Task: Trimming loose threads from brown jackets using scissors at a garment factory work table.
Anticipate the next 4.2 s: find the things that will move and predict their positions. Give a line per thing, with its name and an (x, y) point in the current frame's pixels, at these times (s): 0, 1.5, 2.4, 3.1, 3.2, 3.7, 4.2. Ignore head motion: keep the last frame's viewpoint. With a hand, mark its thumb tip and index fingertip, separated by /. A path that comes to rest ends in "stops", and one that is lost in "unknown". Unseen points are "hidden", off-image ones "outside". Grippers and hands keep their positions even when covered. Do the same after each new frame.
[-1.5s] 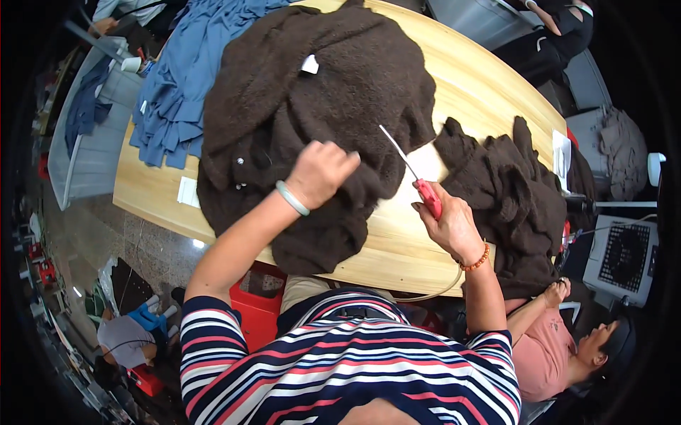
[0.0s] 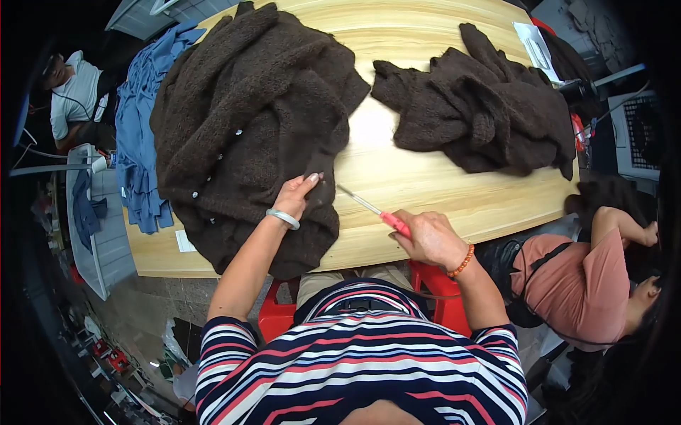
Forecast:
red-handled tool with long metal tip: (383, 216) (361, 233) (383, 207) (370, 203) (356, 220) (384, 211) (411, 213)
brown knit jacket: (271, 117) (272, 121) (273, 112) (271, 110) (269, 111) (270, 107) (277, 104)
left hand: (316, 176)/(321, 176) (288, 165)/(301, 160) (332, 182)/(330, 171) (314, 178)/(317, 169) (313, 178)/(314, 170) (333, 178)/(320, 152) (350, 176)/(343, 157)
right hand: (395, 236)/(398, 223) (383, 246)/(386, 235) (398, 224)/(400, 214) (385, 227)/(390, 218) (378, 235)/(382, 225) (397, 231)/(399, 218) (416, 230)/(420, 220)

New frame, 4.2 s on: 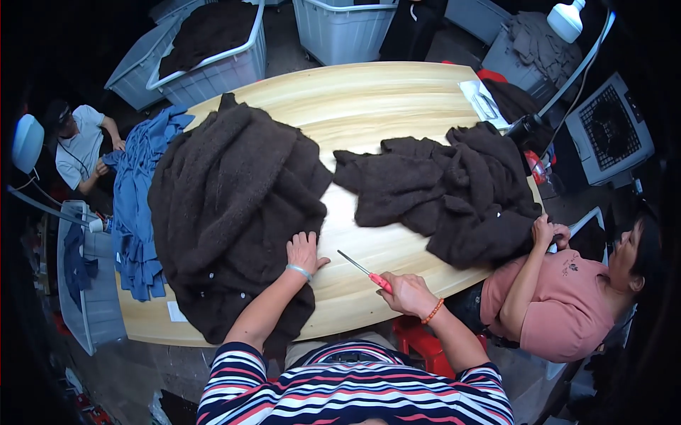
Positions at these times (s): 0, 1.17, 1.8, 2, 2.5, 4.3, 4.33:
red-handled tool with long metal tip: (371, 276) (338, 252) (319, 262) (320, 263) (328, 264) (391, 249) (401, 248)
brown knit jacket: (250, 191) (233, 192) (233, 192) (233, 192) (233, 192) (244, 200) (245, 197)
left hand: (318, 253)/(310, 236) (133, 198)/(112, 189) (262, 273)/(256, 251) (280, 303)/(274, 279) (186, 259)/(171, 240) (326, 323)/(327, 311) (324, 319)/(324, 307)
right hand: (378, 291)/(381, 281) (345, 271)/(346, 256) (322, 276)/(322, 260) (324, 276)/(321, 262) (329, 277)/(330, 264) (380, 265)/(388, 255) (390, 261)/(399, 252)

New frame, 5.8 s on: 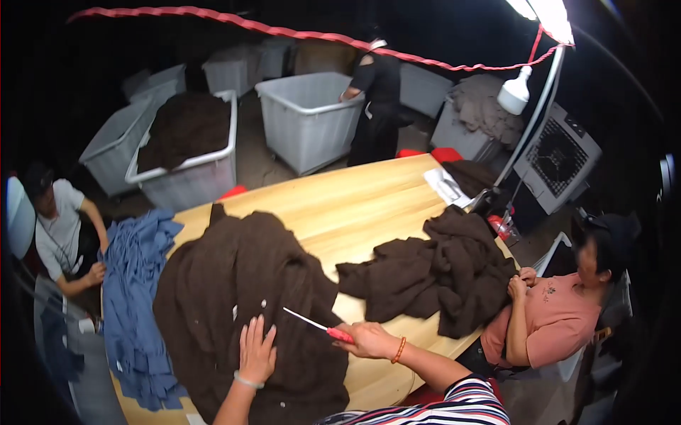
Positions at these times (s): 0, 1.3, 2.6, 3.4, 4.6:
red-handled tool with long metal tip: (329, 330) (322, 333) (346, 369) (355, 336) (361, 326)
left hand: (273, 351)/(274, 330) (257, 345)/(250, 339) (268, 347)/(262, 339) (242, 345)/(238, 340) (169, 329)/(163, 325)
right hand: (336, 345)/(339, 333) (330, 349)/(329, 336) (357, 379)/(357, 368) (361, 351)/(365, 342) (364, 340)/(363, 330)

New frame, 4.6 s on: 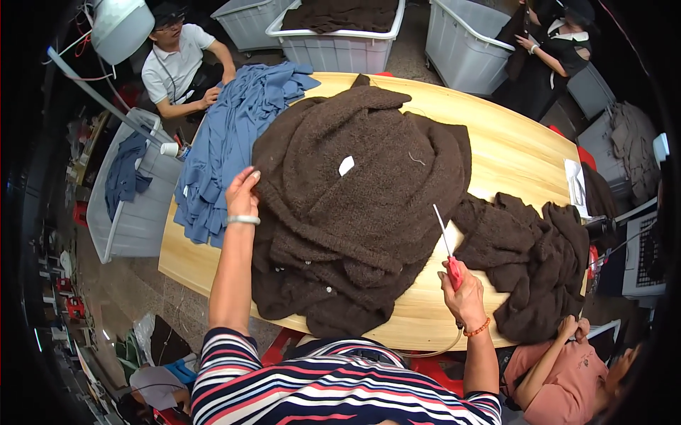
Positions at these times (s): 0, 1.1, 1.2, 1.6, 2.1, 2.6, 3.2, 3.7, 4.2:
red-handled tool with long metal tip: (450, 258) (395, 250) (404, 247) (390, 258) (397, 246) (399, 248) (394, 187) (391, 205) (382, 256)
brown knit jacket: (362, 186) (376, 173) (377, 172) (373, 174) (377, 169) (365, 173) (369, 174) (368, 172) (370, 177)
left hand: (260, 170)/(255, 164) (345, 188)/(335, 174) (355, 194)/(333, 177) (331, 189)/(336, 188) (360, 179)/(328, 160) (335, 160)/(327, 155) (349, 144)/(346, 149) (343, 164)/(330, 157) (328, 194)/(323, 182)
right hand: (445, 273)/(449, 263) (400, 268)/(408, 261) (403, 265)/(410, 255) (397, 276)/(408, 269) (397, 265)/(403, 253) (401, 266)/(405, 252) (395, 210)/(403, 200) (392, 227)/(400, 217) (393, 275)/(398, 263)

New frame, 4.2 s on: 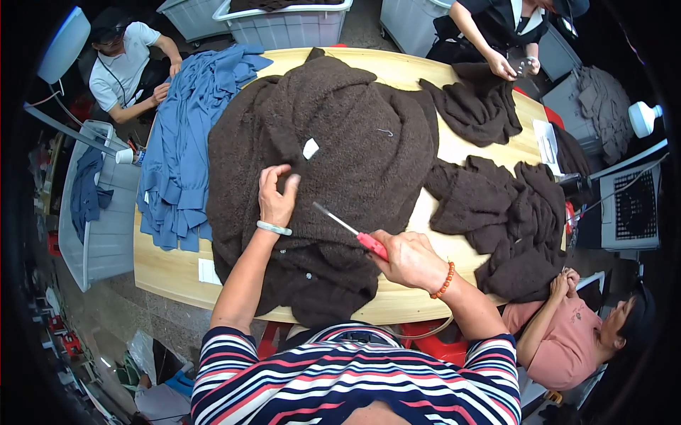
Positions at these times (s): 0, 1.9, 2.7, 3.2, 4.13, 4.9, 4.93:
red-handled tool with long metal tip: (360, 236) hidden (466, 252) (418, 227) (349, 221) (352, 248) (352, 250)
brown knit jacket: (335, 154) (500, 202) (496, 215) stops
brown knit jacket: hidden (380, 213) (340, 182) (318, 173) (311, 157) (308, 165) (308, 166)
left hand: (294, 178)/(287, 165) (518, 296)/(515, 278) (314, 239)/(311, 209) (246, 173)/(234, 163) (298, 170)/(300, 165) (293, 216)/(292, 203) (293, 220)/(290, 204)
right hand: (374, 255)/(377, 242) (514, 313)/(517, 304) (462, 270)/(468, 250) (420, 249)/(421, 226) (365, 240)/(361, 216) (368, 269)/(367, 253) (369, 270)/(367, 254)

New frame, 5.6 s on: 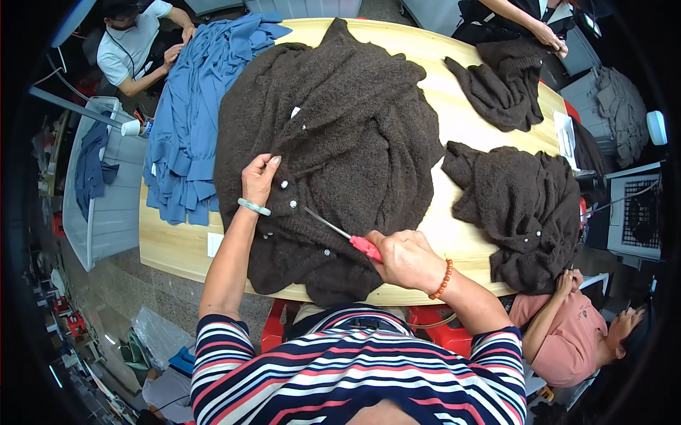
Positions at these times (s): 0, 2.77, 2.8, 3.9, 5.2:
red-handled tool with long metal tip: (352, 239) (501, 269) (497, 265) (404, 222) (385, 161)
brown knit jacket: (340, 143) (518, 195) stops
left hand: (280, 161)/(279, 158) (306, 196)/(293, 188) (304, 191)/(293, 185) (379, 218)/(375, 220) (370, 176)/(371, 142)
right hand: (376, 254)/(375, 237) (490, 286)/(503, 268) (485, 283)/(496, 265) (414, 245)/(413, 224) (398, 187)/(405, 179)

